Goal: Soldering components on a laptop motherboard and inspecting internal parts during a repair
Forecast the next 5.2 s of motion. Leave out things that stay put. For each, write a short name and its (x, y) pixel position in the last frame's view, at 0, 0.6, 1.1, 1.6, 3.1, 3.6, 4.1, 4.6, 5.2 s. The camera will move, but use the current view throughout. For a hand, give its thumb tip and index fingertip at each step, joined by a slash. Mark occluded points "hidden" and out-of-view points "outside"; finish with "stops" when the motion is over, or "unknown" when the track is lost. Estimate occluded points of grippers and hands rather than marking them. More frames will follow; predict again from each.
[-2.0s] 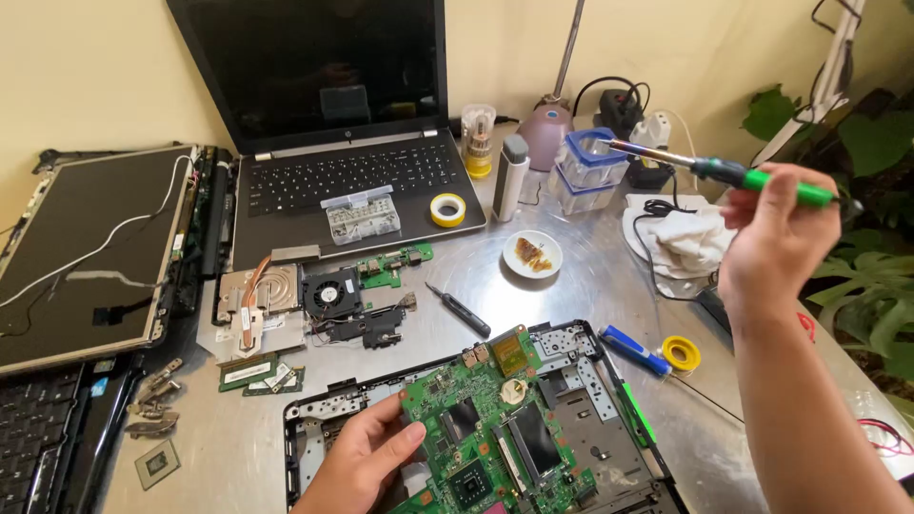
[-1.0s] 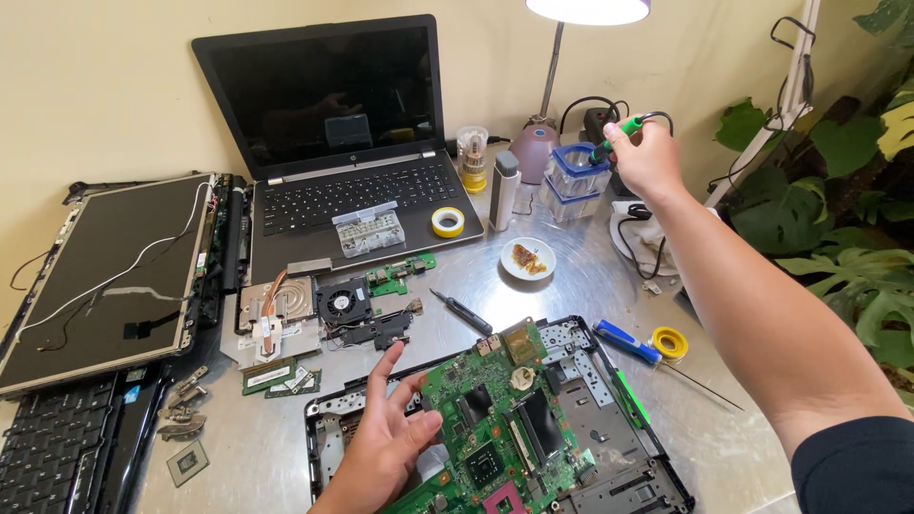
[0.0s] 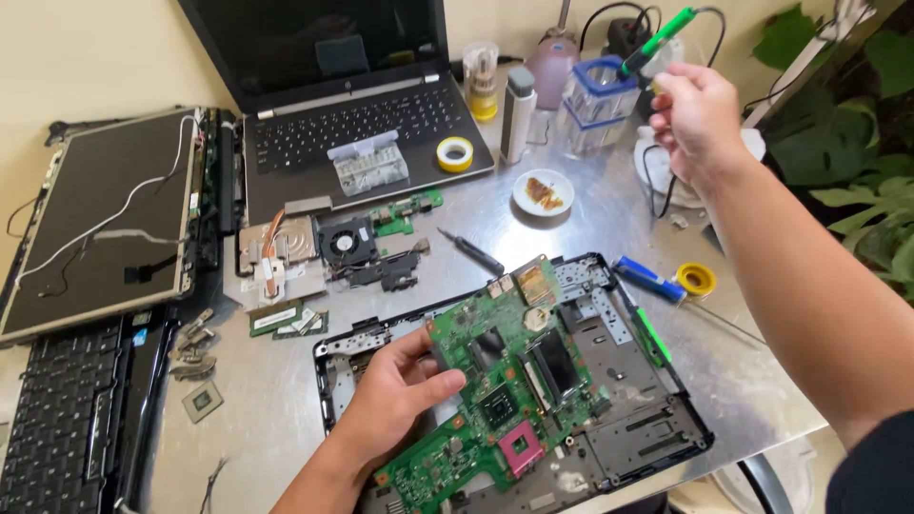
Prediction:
large green laptop motherboard: (493, 383) (473, 391) (475, 391) (489, 382) (480, 369) (493, 378) (490, 374) (571, 300) (541, 328)
left hand: (462, 378)/(464, 337) (467, 382)/(477, 336) (465, 386)/(464, 309) (459, 370)/(434, 285) (420, 359)/(402, 274) (427, 366)/(425, 285) (423, 361)/(415, 280) (346, 358)/(325, 256) (467, 435)/(473, 361)
right hand: (661, 80)/(665, 66) (490, 395)/(508, 379) (485, 399)/(504, 380) (578, 369)/(594, 295) (558, 324)/(549, 272) (578, 327)/(580, 263) (572, 325)/(572, 277) (680, 297)/(718, 265) (611, 389)/(596, 426)

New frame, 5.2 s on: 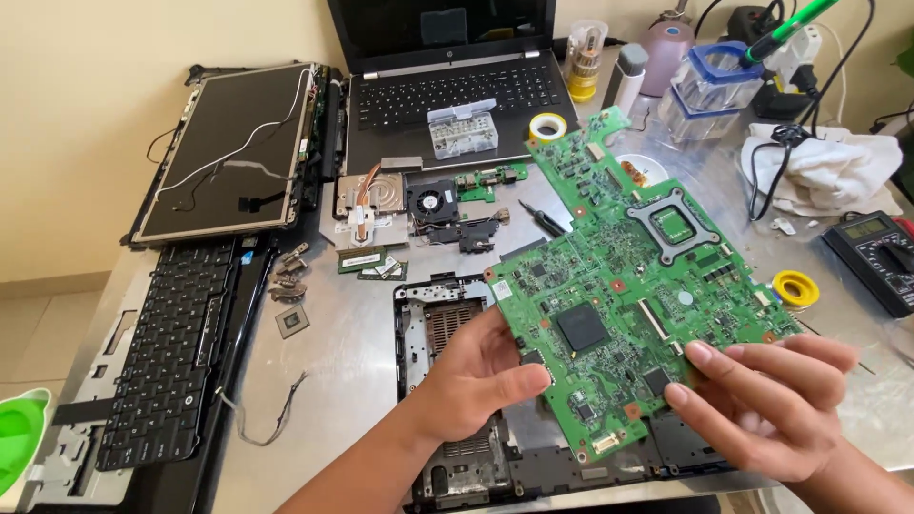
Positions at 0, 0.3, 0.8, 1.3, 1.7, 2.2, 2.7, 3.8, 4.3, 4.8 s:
left hand: (544, 376)/(554, 315) (538, 368)/(555, 306) (536, 373)/(550, 298) (536, 372)/(541, 289) (530, 361)/(540, 285) (521, 371)/(538, 283) (535, 364)/(536, 282) (538, 358)/(540, 286) (545, 361)/(544, 289) (538, 364)/(547, 293)
right hand: (692, 365)/(672, 395) (666, 365)/(644, 387) (670, 376)/(650, 379) (662, 372)/(651, 376) (675, 360)/(657, 383) (677, 358)/(660, 388) (665, 365)/(659, 388) (657, 361)/(648, 377) (665, 369)/(648, 367) (734, 304)/(727, 245)

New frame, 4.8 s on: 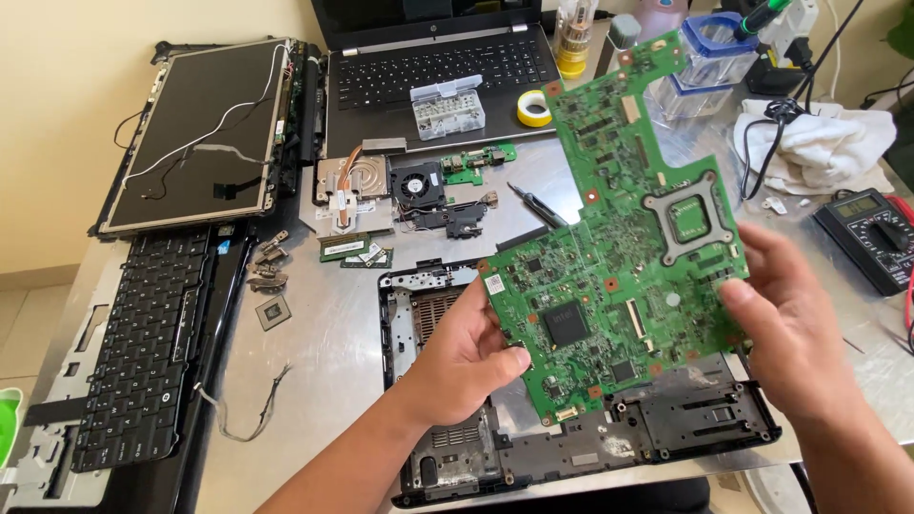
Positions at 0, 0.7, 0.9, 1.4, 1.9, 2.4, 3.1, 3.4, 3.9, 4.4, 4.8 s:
large green laptop motherboard: (618, 271) (655, 262) (655, 263) (667, 243) (585, 312) (521, 362) (536, 419) (538, 388) (532, 378) (510, 353) (510, 353)
left hand: (527, 354)/(535, 280) (517, 308)/(516, 291) (518, 309)/(512, 298) (493, 280)/(464, 219) (535, 511)/(532, 318) (518, 436)/(441, 384) (449, 411)/(447, 335) (460, 350)/(470, 320) (475, 364)/(474, 330) (273, 190)/(293, 239) (377, 238)/(343, 188)
right hand: (727, 287)/(720, 225) (725, 312)/(729, 315) (728, 310)/(730, 316) (734, 287)/(739, 298) (701, 356)/(674, 342) (594, 492)/(591, 432) (611, 410)/(609, 337) (621, 386)/(613, 327) (611, 388)/(607, 328) (655, 349)/(655, 352) (548, 187)/(525, 153)

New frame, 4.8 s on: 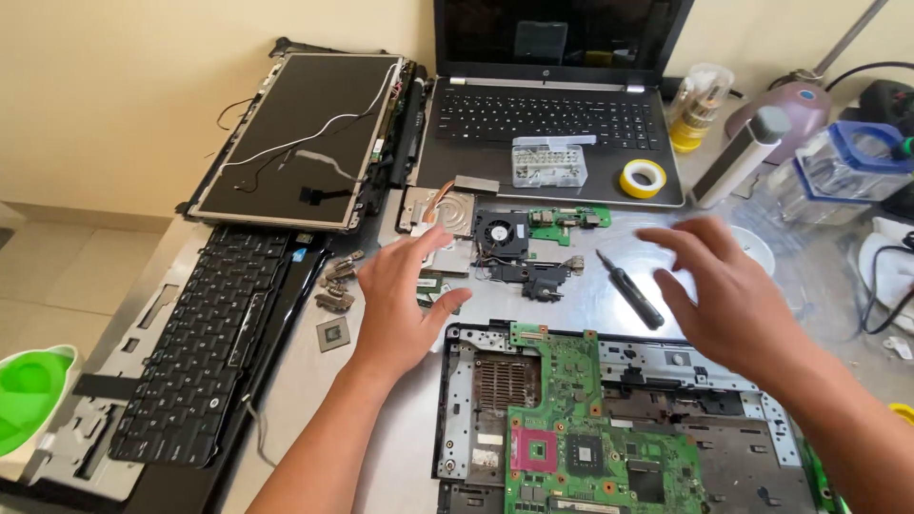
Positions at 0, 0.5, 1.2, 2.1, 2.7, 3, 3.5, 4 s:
small green port board: (570, 218) (570, 216) (613, 335) (625, 425) (624, 415) (618, 406) stops
left hand: (469, 293)/(444, 232) (465, 286)/(450, 240) (555, 389)/(543, 318) (552, 390)/(559, 396) (588, 455)/(578, 383) (583, 445)/(579, 378) (584, 448)/(575, 386) (581, 440)/(575, 377)
right hand: (659, 278)/(640, 236) (602, 231)/(604, 217) (670, 359)/(685, 354) (690, 443)/(701, 461) (696, 438)/(701, 451) (642, 456)/(636, 405) (644, 434)/(634, 418) (636, 435)/(634, 400)

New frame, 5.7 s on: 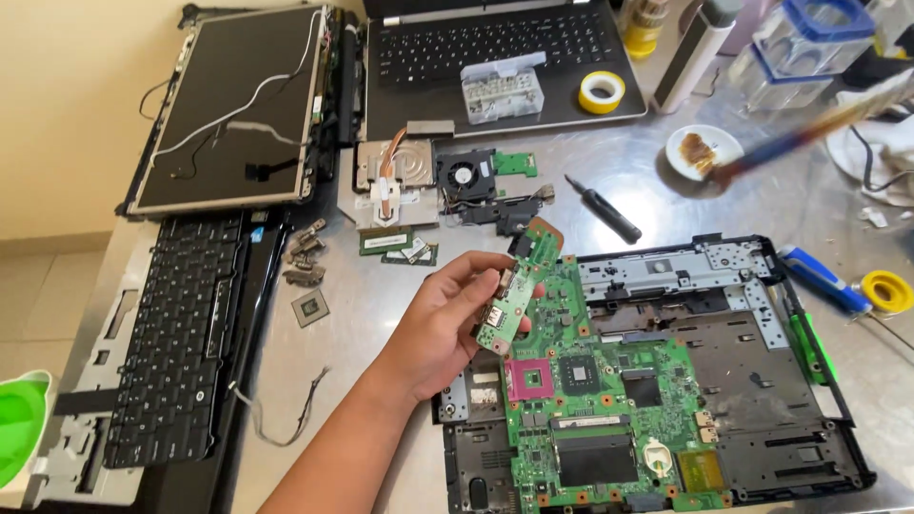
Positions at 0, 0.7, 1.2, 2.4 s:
green-handled soldering iron: hidden outside (891, 128) (783, 245)
small green port board: (517, 288) (514, 299) (511, 289) (529, 314)
left hand: (495, 277)/(516, 267) (488, 291)/(494, 290) (484, 285)/(493, 283) (513, 305)/(527, 298)

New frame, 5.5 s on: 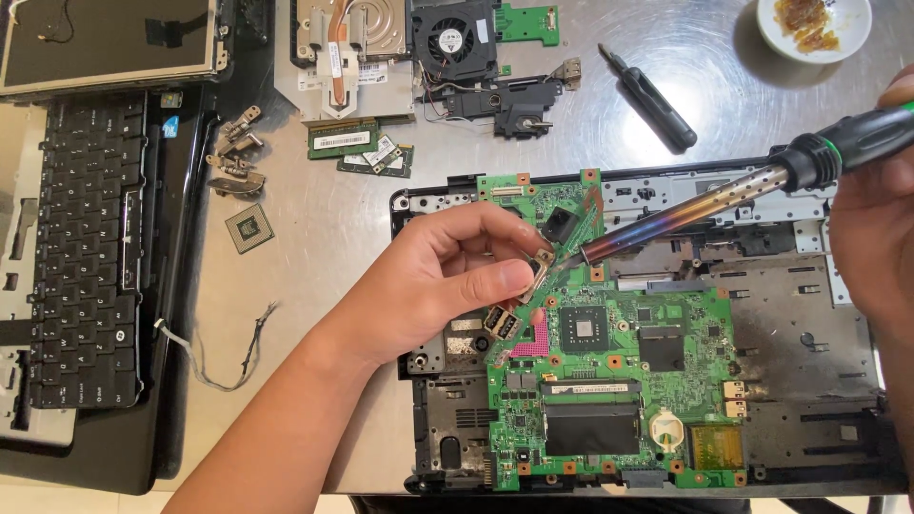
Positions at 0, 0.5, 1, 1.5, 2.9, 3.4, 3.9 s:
green-handled soldering iron: (807, 163) (807, 163) (806, 164) (805, 165) (790, 174) stops

